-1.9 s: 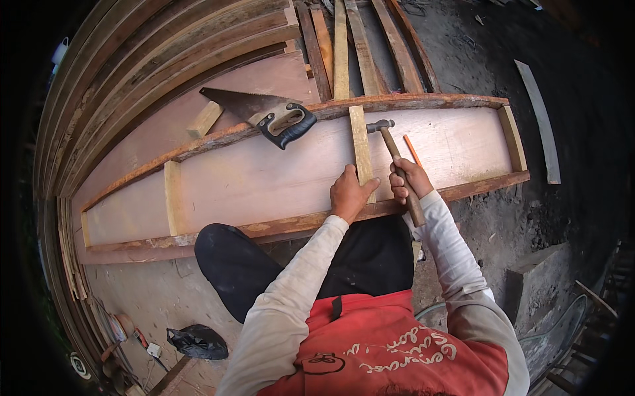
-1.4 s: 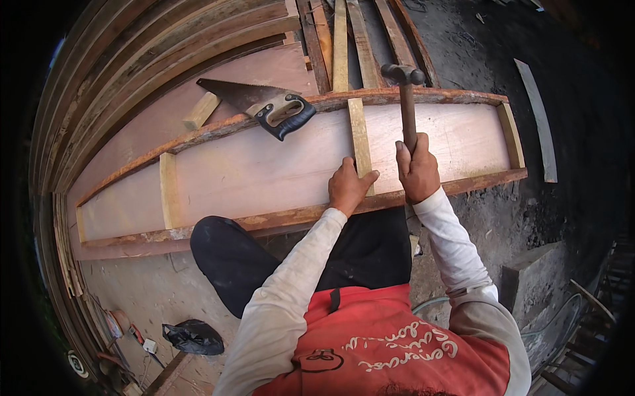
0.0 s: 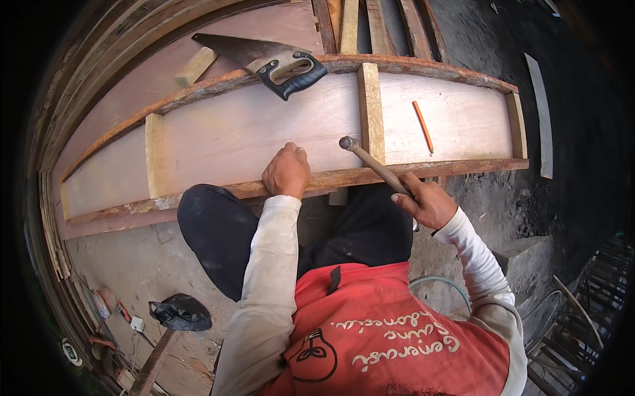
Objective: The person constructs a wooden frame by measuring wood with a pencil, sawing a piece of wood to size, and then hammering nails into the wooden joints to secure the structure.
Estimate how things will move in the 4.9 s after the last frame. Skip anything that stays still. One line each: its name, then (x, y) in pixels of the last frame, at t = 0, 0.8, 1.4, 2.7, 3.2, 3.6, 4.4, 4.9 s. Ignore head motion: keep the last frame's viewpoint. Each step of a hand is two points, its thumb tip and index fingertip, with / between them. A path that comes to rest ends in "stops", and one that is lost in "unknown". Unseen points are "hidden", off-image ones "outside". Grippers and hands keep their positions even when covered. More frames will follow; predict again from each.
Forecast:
hammer with wooden handle: (377, 166) (335, 170) (309, 169) (436, 99) (393, 95) (399, 140) (347, 121) (340, 124)
left hand: (300, 150)/(294, 151) (179, 140)/(179, 133) (167, 144)/(171, 136) (385, 122)/(359, 108) (381, 121)/(359, 107) (338, 140)/(329, 128) (186, 252)/(202, 261) (188, 301)/(186, 300)
right hand: (396, 198)/(403, 183) (381, 182)/(391, 164) (365, 185)/(372, 162) (431, 154)/(439, 134) (407, 129)/(415, 124) (413, 175)/(418, 163) (348, 165)/(351, 149) (345, 160)/(348, 147)

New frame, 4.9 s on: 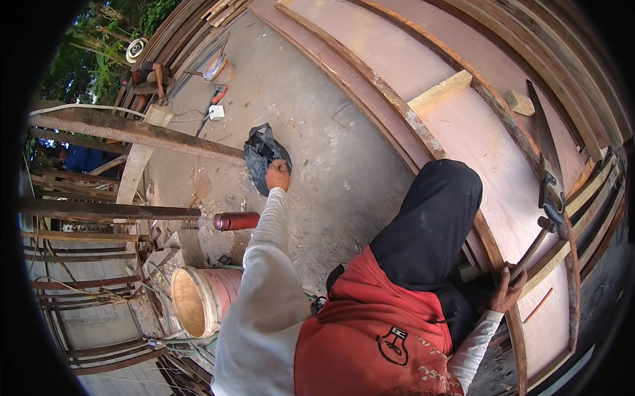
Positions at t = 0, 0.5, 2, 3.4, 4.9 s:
hammer with wooden handle: (530, 250) (529, 257) (538, 275) (523, 348) (523, 341)
left hand: (282, 165)/(282, 162) (244, 161)/(241, 161) (439, 151)/(445, 137) (486, 246)/(489, 240) (547, 219)/(546, 213)
right hand: (508, 268)/(514, 264) (505, 270)/(510, 268) (512, 282)/(520, 280) (512, 342)/(512, 347) (515, 345)/(514, 344)

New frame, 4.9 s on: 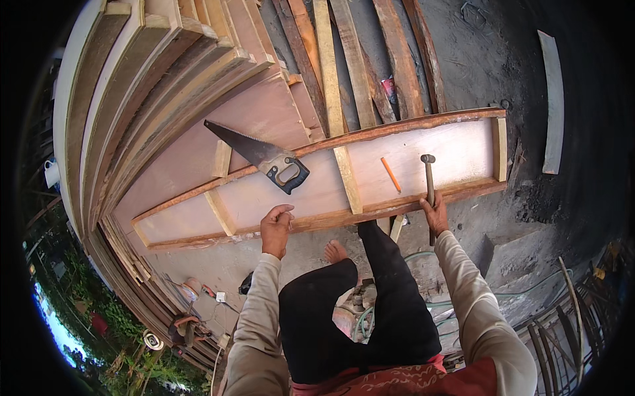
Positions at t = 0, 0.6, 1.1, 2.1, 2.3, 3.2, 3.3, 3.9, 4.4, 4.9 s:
hammer with wooden handle: (430, 184) (433, 206) (421, 157) (340, 80) (341, 97) (333, 64) (329, 23) (346, 79) (352, 113) (353, 114)
steel nail: hidden (316, 141) (333, 125) (338, 127) (338, 129) (328, 130) hidden hidden hidden hidden
left hand: (288, 217)/(289, 203) (320, 142)/(321, 144) (334, 126)/(333, 129) (338, 126)/(337, 130) (338, 129)/(337, 130) (323, 129)/(322, 128) (309, 131)/(311, 130) (384, 219)/(380, 202) (407, 204)/(405, 197) (400, 197)/(398, 188)
right hand: (421, 200)/(426, 193) (425, 226)/(428, 216) (425, 183)/(428, 164) (342, 89)/(347, 83) (341, 99)/(348, 100) (336, 71)/(340, 69) (330, 37)/(334, 31) (348, 77)/(356, 67) (349, 94)/(354, 86) (353, 105)/(358, 100)

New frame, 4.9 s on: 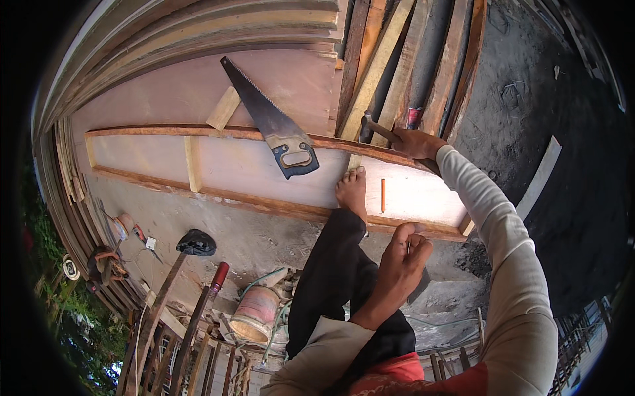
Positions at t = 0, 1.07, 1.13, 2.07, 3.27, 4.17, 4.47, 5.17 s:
hammer with wooden handle: (387, 135) (402, 73) (433, 61) (389, 141) (391, 115) (378, 294) (356, 307) (290, 292)
steel nail: (420, 231) (417, 235) (422, 236) (421, 230) (416, 229) (337, 248) (328, 242) (325, 217)
left hand: (426, 243)/(421, 232) (414, 246)/(418, 237) (419, 247)/(426, 237) (417, 236)/(422, 223) (418, 239)/(423, 226) (342, 261)/(343, 251) (331, 252)/(332, 246) (316, 220)/(315, 220)
right hand: (394, 129)/(396, 124) (404, 89)/(405, 94) (412, 88)/(414, 90) (408, 147)/(407, 142) (410, 135)/(407, 128) (368, 295)/(367, 298) (348, 303)/(346, 306) (272, 297)/(271, 292)

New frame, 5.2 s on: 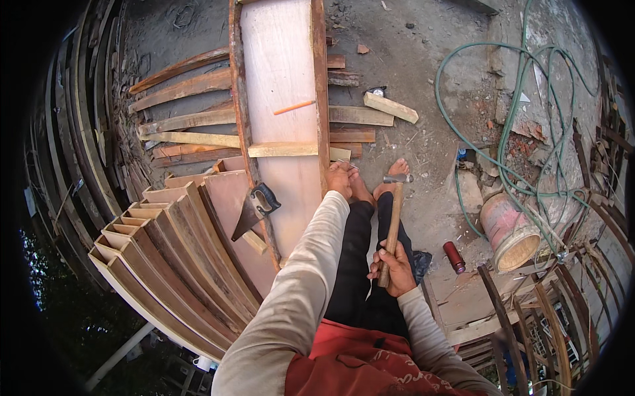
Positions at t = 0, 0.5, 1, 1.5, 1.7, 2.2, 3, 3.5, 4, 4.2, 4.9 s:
hammer with wooden handle: (395, 220) (377, 204) (381, 193) (371, 175) (394, 180) (358, 177) (446, 198) (435, 203) (356, 182) (419, 176) (348, 185)
pale wooden cross brace: (284, 149) (284, 149) (284, 149) (284, 149) (284, 149) (284, 149) (276, 150) (278, 148) (278, 148) (271, 151) (273, 151)
steel nail: (330, 158) (346, 151) (348, 148) (347, 147) (348, 146) (347, 145) (350, 144) (350, 144) (350, 144) (350, 144) hidden
left hand: (346, 161)/(346, 163) (330, 149)/(331, 148) (329, 146)/(330, 145) (324, 145)/(327, 143) (325, 145)/(328, 143) (320, 145)/(325, 144) (302, 156)/(299, 141) (303, 156)/(300, 141) (301, 156)/(299, 140) (295, 158)/(293, 142) (298, 157)/(294, 142)
right hand: (382, 249)/(384, 244) (364, 226)/(366, 227) (370, 210)/(369, 210) (363, 194)/(361, 198) (366, 190)/(364, 194) (349, 196)/(349, 204) (418, 191)/(411, 195) (405, 197)/(399, 202) (371, 193)/(368, 200) (404, 191)/(398, 199) (355, 202)/(353, 210)

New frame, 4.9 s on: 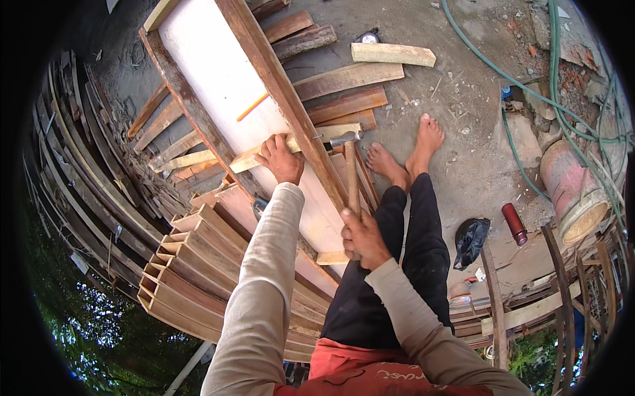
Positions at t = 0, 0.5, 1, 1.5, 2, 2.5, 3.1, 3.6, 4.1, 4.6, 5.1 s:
hammer with wooden handle: (353, 183) (398, 165) (488, 148) (497, 194) (389, 185) (337, 184) (409, 160) (413, 209) (395, 197) (370, 146) (254, 99)
orange pencil: (252, 107) (252, 107) (252, 107) (252, 107) (252, 107) (252, 107) (252, 107) (252, 107) (261, 105) (289, 154) (383, 259)
left hand: (296, 151)/(284, 136) (293, 150)/(282, 135) (293, 156)/(284, 138) (296, 152)/(287, 134) (300, 148)/(291, 131) (294, 156)/(283, 140) (295, 153)/(285, 138) (303, 152)/(288, 136) (260, 113)/(251, 103) (306, 164)/(295, 154) (392, 257)/(393, 246)
right hand: (366, 205)/(365, 214) (387, 199)/(385, 207) (472, 171)/(454, 174) (476, 185)/(461, 186) (354, 204)/(356, 209) (357, 203)/(358, 211) (376, 183)/(372, 192) (406, 243)/(411, 250) (399, 238)/(408, 241) (397, 196)/(402, 183) (291, 96)/(271, 84)

